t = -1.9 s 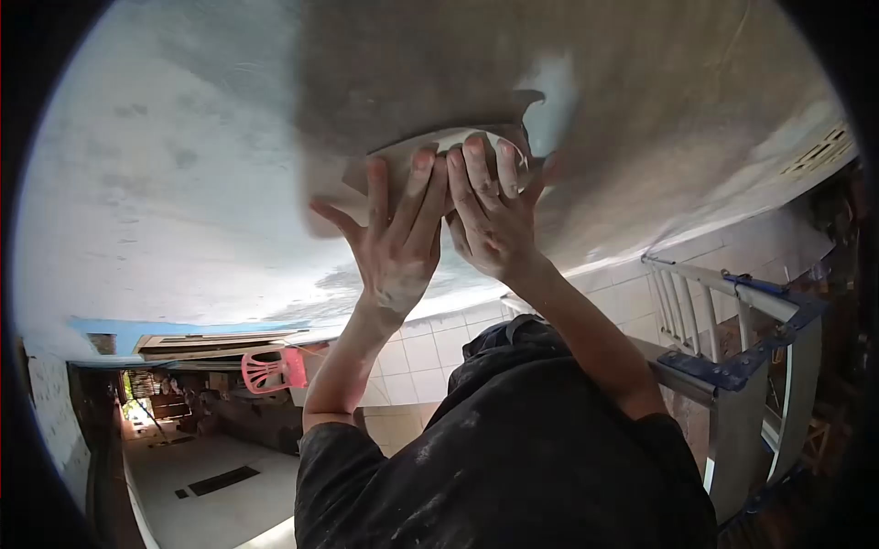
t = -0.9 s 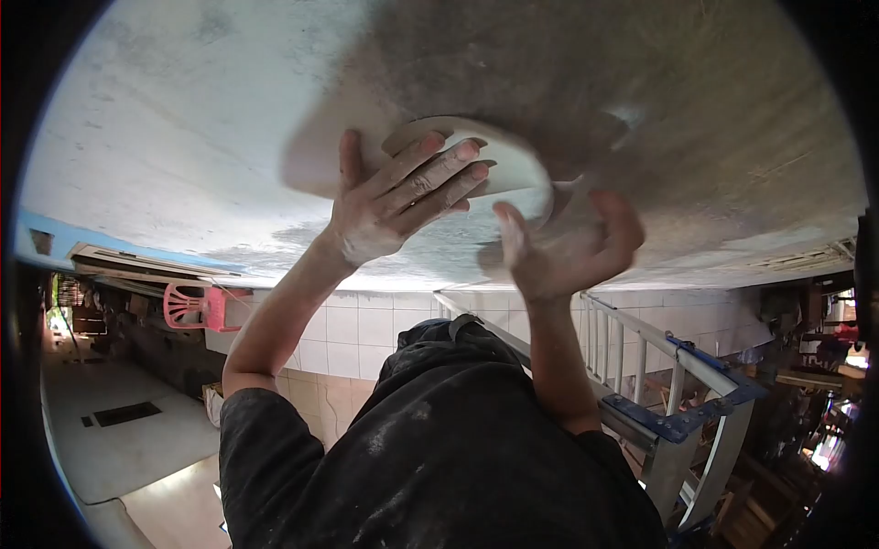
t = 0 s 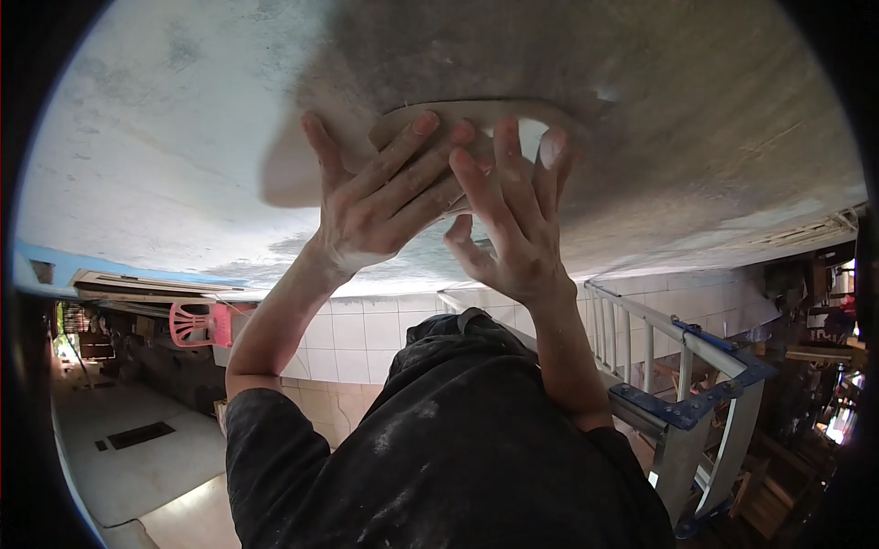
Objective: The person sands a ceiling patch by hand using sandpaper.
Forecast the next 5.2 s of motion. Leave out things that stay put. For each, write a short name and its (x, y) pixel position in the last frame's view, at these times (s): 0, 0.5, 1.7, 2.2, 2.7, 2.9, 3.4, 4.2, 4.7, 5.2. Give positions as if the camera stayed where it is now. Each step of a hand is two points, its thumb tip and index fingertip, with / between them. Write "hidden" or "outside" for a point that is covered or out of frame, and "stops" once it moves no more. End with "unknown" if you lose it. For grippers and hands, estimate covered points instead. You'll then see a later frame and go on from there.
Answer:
sheet of sandpaper: (474, 140) (479, 134) (444, 128) (454, 147) (461, 178) (465, 172) (460, 141) (446, 179) (451, 191) (459, 165)
left hand: (455, 201)/(473, 167) (441, 170)/(456, 139) (427, 163)/(438, 141) (430, 164)/(438, 152) (439, 193)/(447, 180) (443, 187)/(449, 173) (431, 166)/(441, 148) (432, 189)/(424, 172) (425, 193)/(437, 187) (434, 177)/(444, 162)
right hand: (462, 204)/(452, 155) (479, 165)/(470, 137) (456, 162)/(443, 142) (459, 179)/(453, 161) (466, 188)/(456, 173) (476, 186)/(464, 169) (480, 175)/(460, 152) (464, 208)/(460, 185) (465, 192)/(449, 177) (479, 180)/(459, 169)

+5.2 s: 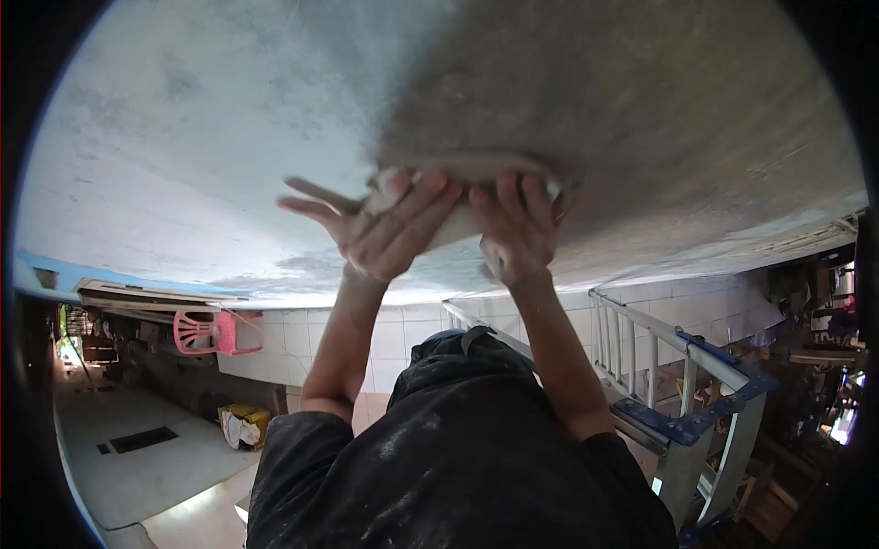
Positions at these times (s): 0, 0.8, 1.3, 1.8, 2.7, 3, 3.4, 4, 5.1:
sheet of sandpaper: (467, 189) (451, 185) (458, 154) (466, 161) (458, 163) (451, 207) (451, 196) (458, 213) (478, 194)
left hand: (441, 201)/(451, 188) (432, 196)/(434, 184) (422, 172)/(433, 159) (441, 186)/(450, 174) (428, 194)/(440, 171) (430, 225)/(436, 208) (433, 218)/(438, 199) (437, 225)/(444, 211) (452, 211)/(457, 196)
right hand: (486, 204)/(466, 194) (477, 204)/(453, 192) (468, 186)/(455, 166) (473, 197)/(464, 180) (439, 231)/(449, 165) (425, 252)/(442, 199) (429, 241)/(459, 182) (446, 246)/(468, 201) (460, 226)/(477, 180)

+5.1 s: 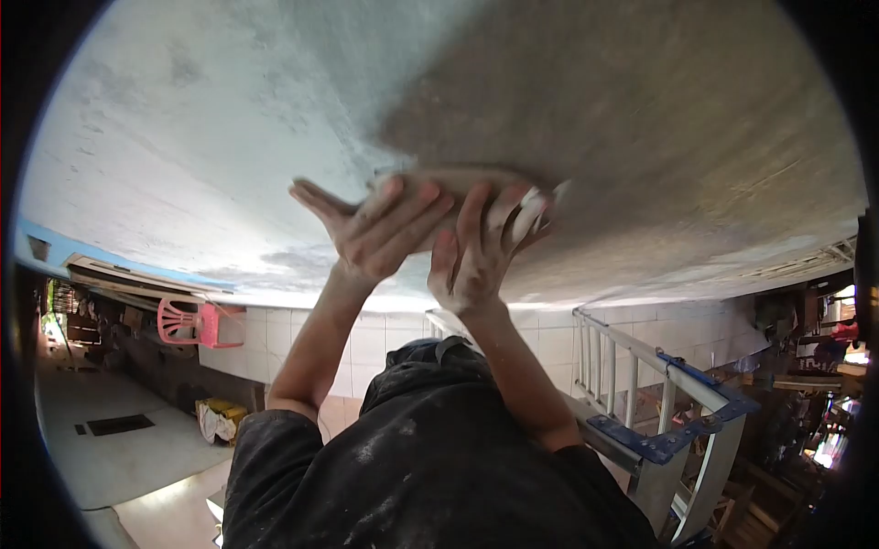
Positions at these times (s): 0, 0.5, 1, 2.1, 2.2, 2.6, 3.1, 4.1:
sheet of sandpaper: (459, 200) (477, 190) (505, 184) (470, 218) (472, 200) (458, 215) (466, 210) (473, 167)
left hand: (432, 216)/(437, 202) (455, 216)/(460, 195) (482, 213)/(486, 194) (443, 232)/(450, 222) (445, 219)/(453, 206) (434, 231)/(439, 219) (453, 238)/(456, 210) (465, 229)/(466, 169)
right hand: (439, 231)/(458, 187) (461, 225)/(501, 176) (485, 217)/(530, 165) (444, 244)/(475, 204) (442, 234)/(478, 189) (432, 246)/(473, 200) (436, 246)/(489, 195) (449, 238)/(492, 171)

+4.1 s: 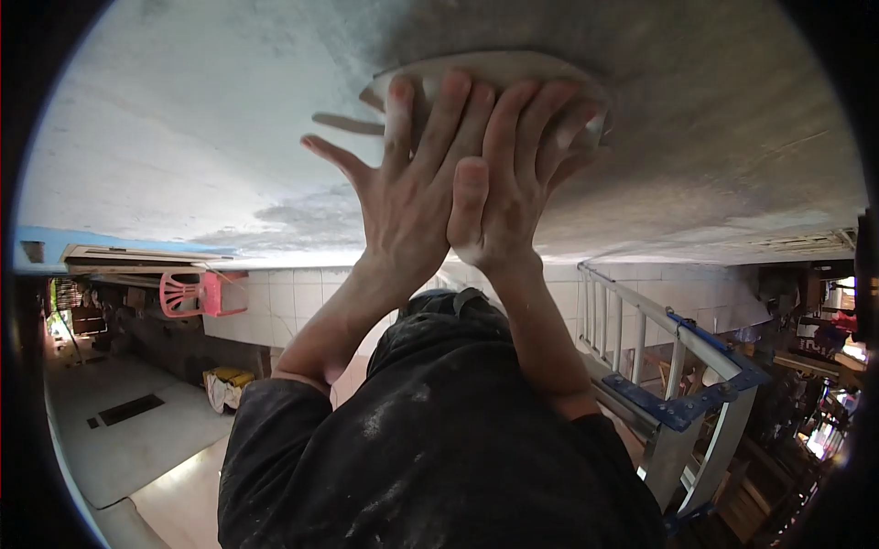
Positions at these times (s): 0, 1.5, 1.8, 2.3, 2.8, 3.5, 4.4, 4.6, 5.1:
sheet of sandpaper: (489, 96) (445, 143) (443, 63) (463, 75) (457, 107) (465, 163) (501, 166) (557, 124) (532, 185)
left hand: (480, 165)/(481, 98) (455, 189)/(436, 126) (459, 123)/(432, 31) (496, 133)/(435, 35) (482, 150)/(426, 72) (488, 189)/(451, 138) (506, 193)/(492, 142) (572, 173)/(561, 101) (533, 218)/(528, 173)
right hand: (463, 173)/(510, 101) (447, 200)/(460, 141) (437, 163)/(458, 79) (463, 158)/(477, 86) (454, 164)/(461, 120) (472, 207)/(472, 170) (499, 204)/(515, 162) (556, 184)/(590, 129) (544, 212)/(561, 200)

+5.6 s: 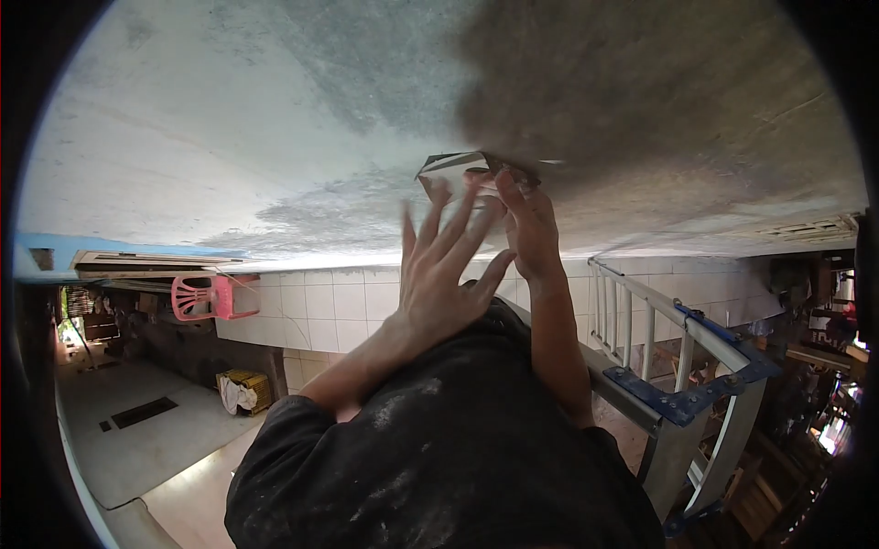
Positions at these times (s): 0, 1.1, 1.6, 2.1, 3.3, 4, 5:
sheet of sandpaper: (475, 173) (437, 151) (444, 146) (454, 135) (461, 153) (458, 155) (469, 166)
left hand: (503, 254)/(496, 204) (414, 142)/(425, 159) (420, 130)/(427, 168) (429, 117)/(431, 151) (438, 137)/(449, 168) (438, 143)/(444, 164) (454, 159)/(452, 182)
right hand: (505, 173)/(478, 173) (476, 144)/(447, 132) (481, 134)/(456, 139) (496, 129)/(465, 125) (487, 154)/(470, 154) (489, 148)/(468, 158) (496, 162)/(480, 171)

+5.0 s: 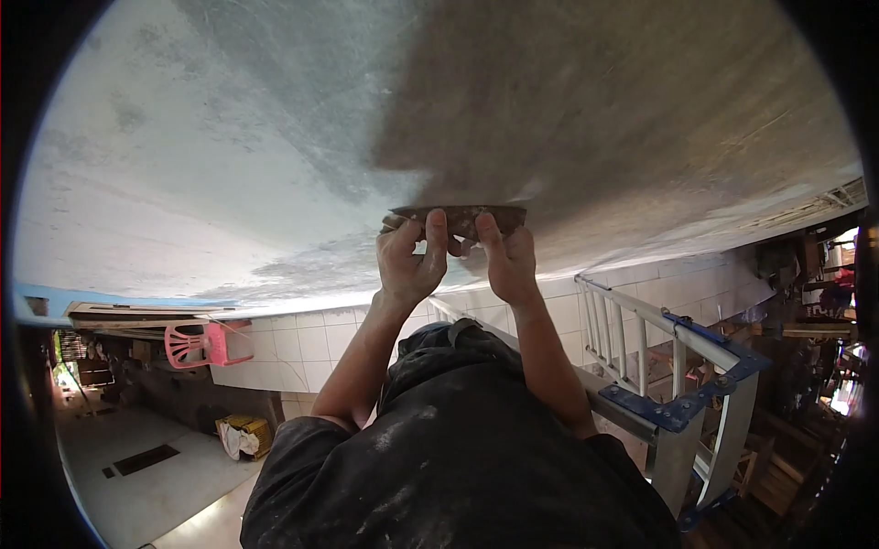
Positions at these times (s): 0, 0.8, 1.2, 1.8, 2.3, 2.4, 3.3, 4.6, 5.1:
sheet of sandpaper: (456, 221) (450, 215) (449, 222) (434, 212) (445, 207) (451, 224) (466, 214) (398, 210) (393, 221)
left hand: (442, 215)/(441, 237) (432, 209)/(433, 229) (432, 215)/(438, 223) (405, 204)/(422, 207) (421, 198)/(433, 206) (431, 217)/(441, 224) (444, 205)/(453, 214) (346, 199)/(390, 201) (351, 222)/(381, 222)
right hand: (481, 216)/(466, 223) (473, 213)/(460, 218) (473, 216)/(457, 225) (457, 206)/(447, 221) (473, 205)/(454, 212) (477, 214)/(460, 222) (492, 212)/(479, 218) (415, 199)/(413, 215) (408, 219)/(398, 222)

